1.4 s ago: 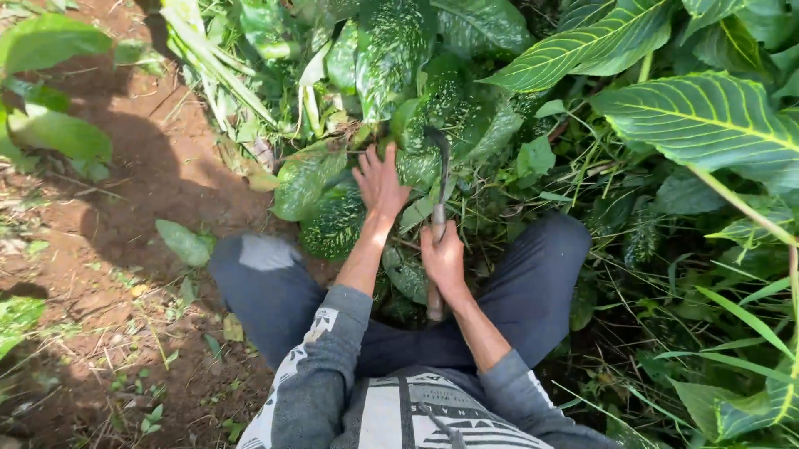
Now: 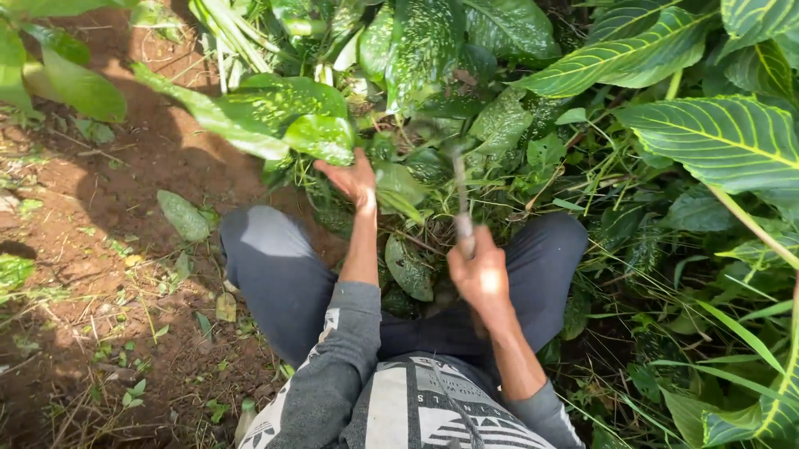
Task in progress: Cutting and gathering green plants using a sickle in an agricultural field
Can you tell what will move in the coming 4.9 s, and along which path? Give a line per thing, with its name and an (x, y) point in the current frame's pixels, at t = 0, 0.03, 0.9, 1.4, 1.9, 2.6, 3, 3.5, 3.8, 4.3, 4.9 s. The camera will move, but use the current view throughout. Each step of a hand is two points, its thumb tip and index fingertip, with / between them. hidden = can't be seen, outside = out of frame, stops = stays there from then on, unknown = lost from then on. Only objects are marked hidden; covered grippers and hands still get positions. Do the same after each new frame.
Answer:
sickle with wooden handle: (464, 231) (470, 215) (468, 209) (439, 209) (466, 189) (432, 202) (405, 212) (498, 192) (458, 207) (449, 245) (451, 267)
bunch of large speckled leaves: (331, 131) (328, 130) (327, 139) (349, 123) (349, 126) (350, 134) (359, 129) (359, 144) (363, 146) (370, 148) (378, 155)
left hand: (361, 149)/(318, 158) (362, 151)/(318, 158) (358, 157)/(335, 171) (373, 178)/(326, 168) (372, 172)/(323, 168) (367, 156)/(330, 175) (395, 167)/(342, 168) (386, 159)/(326, 179) (378, 168)/(338, 186) (390, 171)/(347, 181) (396, 183)/(355, 194)
right hand: (449, 252)/(461, 243) (452, 238)/(463, 228) (448, 237)/(458, 229) (427, 232)/(435, 218) (449, 215)/(455, 205) (423, 202)/(423, 212) (398, 213)/(408, 215) (492, 184)/(489, 195) (447, 202)/(442, 221) (414, 169)/(447, 186) (438, 180)/(454, 200)

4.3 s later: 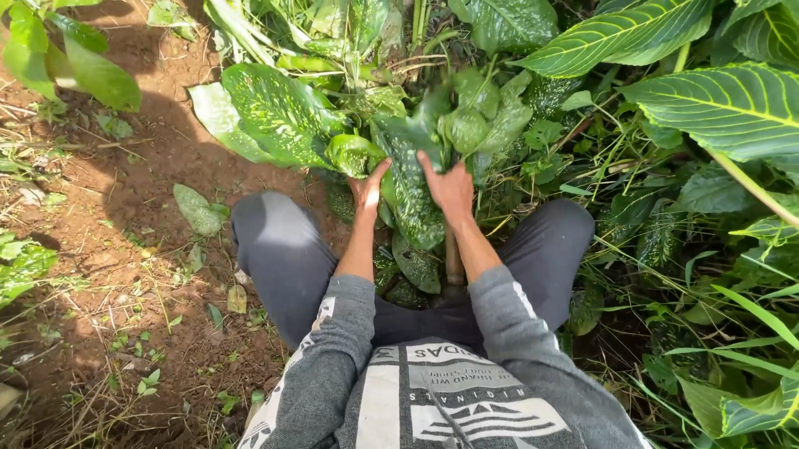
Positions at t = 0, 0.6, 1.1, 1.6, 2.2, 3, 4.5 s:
sickle with wooden handle: (453, 231) (454, 251) outside hidden hidden hidden hidden
bunch of large speckled leaves: (375, 137) (381, 142) (404, 39) hidden hidden hidden hidden
left hand: (395, 161)/(353, 173) (399, 169)/(360, 183) (494, 171)/(410, 174) unknown
right hand: (416, 154)/(451, 173) (439, 162)/(457, 186) (664, 86)/(614, 200) unknown

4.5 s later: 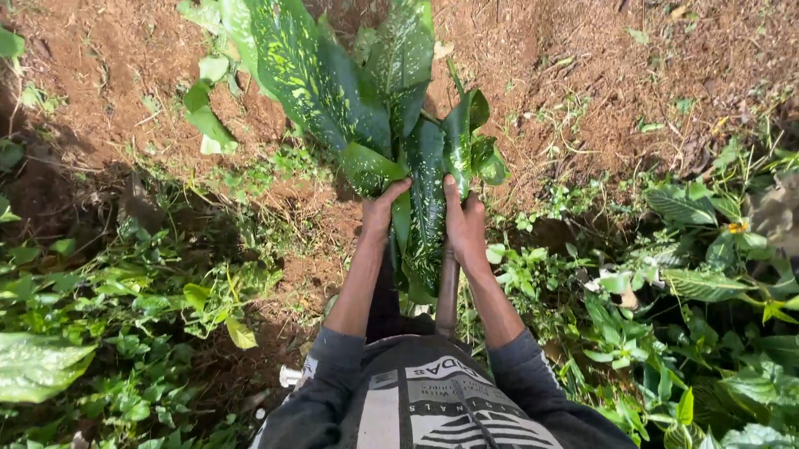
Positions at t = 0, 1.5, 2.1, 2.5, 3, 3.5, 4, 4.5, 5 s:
sickle with wooden handle: (449, 277) outside hidden hidden hidden hidden outside outside outside
bunch of large speckled leaves: (393, 131) outside outside outside outside outside outside stops
left hand: (410, 188)/(394, 183) outside unknown
right hand: (451, 185)/(451, 206) outside unknown

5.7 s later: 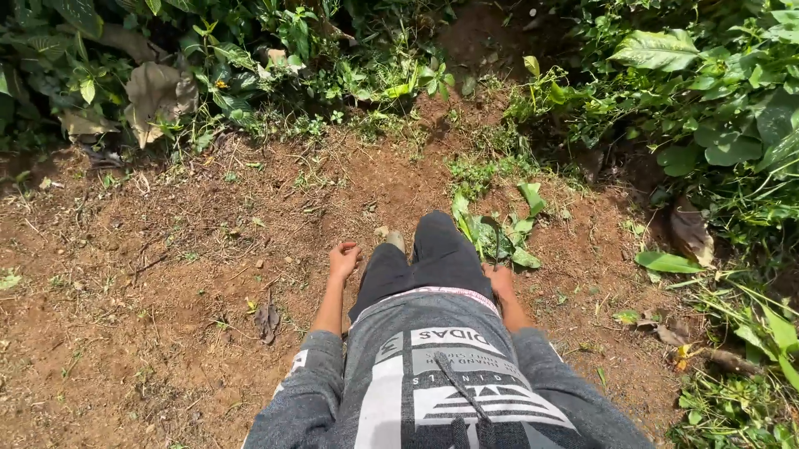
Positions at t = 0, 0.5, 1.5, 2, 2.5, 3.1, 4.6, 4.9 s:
sickle with wooden handle: (493, 264) (487, 189) (476, 141) (480, 97) (490, 63) (480, 27) outside outside
left hand: (362, 248)/(356, 242) (358, 181)/(352, 181) (353, 105)/(348, 106) (374, 75)/(370, 76) (384, 40)/(380, 40) outside outside outside
right hand: (480, 264)/(486, 276) (476, 189)/(479, 200) (464, 142)/(465, 154) (472, 98)/(474, 109) (480, 57)/(487, 70) (470, 26)/(472, 40) outside outside

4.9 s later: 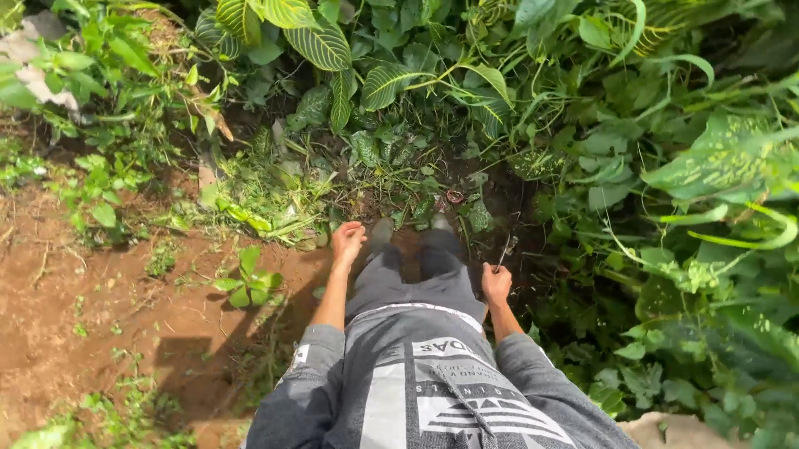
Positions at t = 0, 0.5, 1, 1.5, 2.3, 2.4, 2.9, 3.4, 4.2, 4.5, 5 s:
sickle with wooden handle: (498, 267) (504, 181) (451, 161) (420, 160) (405, 158) (406, 167) (439, 162) (433, 185) (420, 185) (380, 189) (403, 197)
bunch of cut stems with root clump: (381, 185) (381, 185) (381, 185) (381, 185) (381, 185) (381, 185) (381, 185) (394, 191) (390, 198) (386, 206) (379, 206)
left hand: (363, 228)/(360, 223) (422, 226)/(419, 223) (428, 205)/(415, 197) (423, 199)/(425, 194) (405, 200)/(395, 179) (402, 199)/(391, 180) (400, 191)/(398, 171) (410, 200)/(411, 193) (393, 209)/(376, 207) (379, 228)/(372, 235) (364, 209)/(366, 228)
right hand: (485, 264)/(489, 269) (491, 180)/(495, 174) (442, 161)/(446, 162) (414, 163)/(417, 164) (397, 160)/(401, 164) (402, 170)/(406, 174) (437, 164)/(436, 168) (430, 188)/(435, 192) (421, 189)/(424, 192) (381, 192)/(386, 195) (405, 199)/(408, 202)

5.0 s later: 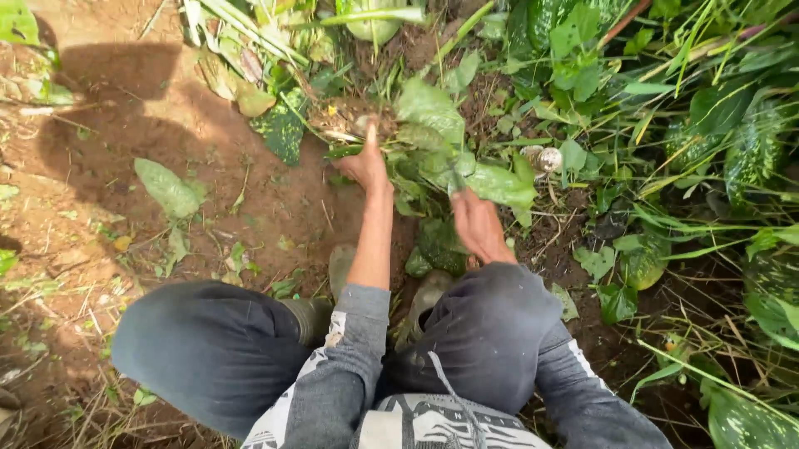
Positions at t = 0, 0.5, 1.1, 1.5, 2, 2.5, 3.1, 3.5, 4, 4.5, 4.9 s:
sickle with wooden handle: (457, 190) (443, 82) (488, 171) (461, 183) (469, 176) (511, 218) (476, 210) (457, 219) (460, 236) (593, 396) hidden
bunch of cut stems with root clump: (406, 150) (377, 145) (389, 159) (400, 161) (400, 166) (413, 172) (428, 165) (425, 152) (424, 136) outside hidden
left hand: (372, 121)/(332, 158) (365, 139)/(322, 163) (369, 150)/(330, 160) (356, 155)/(323, 174) (367, 143)/(321, 159) (384, 158)/(345, 150) (357, 157)/(342, 165) (407, 158)/(350, 159) (414, 160)/(361, 166) (442, 111)/(360, 141) unknown
right hand: (457, 197)/(451, 207) (430, 85)/(438, 72) (471, 175)/(476, 185) (447, 187)/(451, 198) (455, 173)/(455, 184) (499, 215)/(498, 222) (467, 203)/(466, 212) (432, 170)/(447, 191) (443, 152)/(466, 165) (479, 89)/(521, 122) unknown

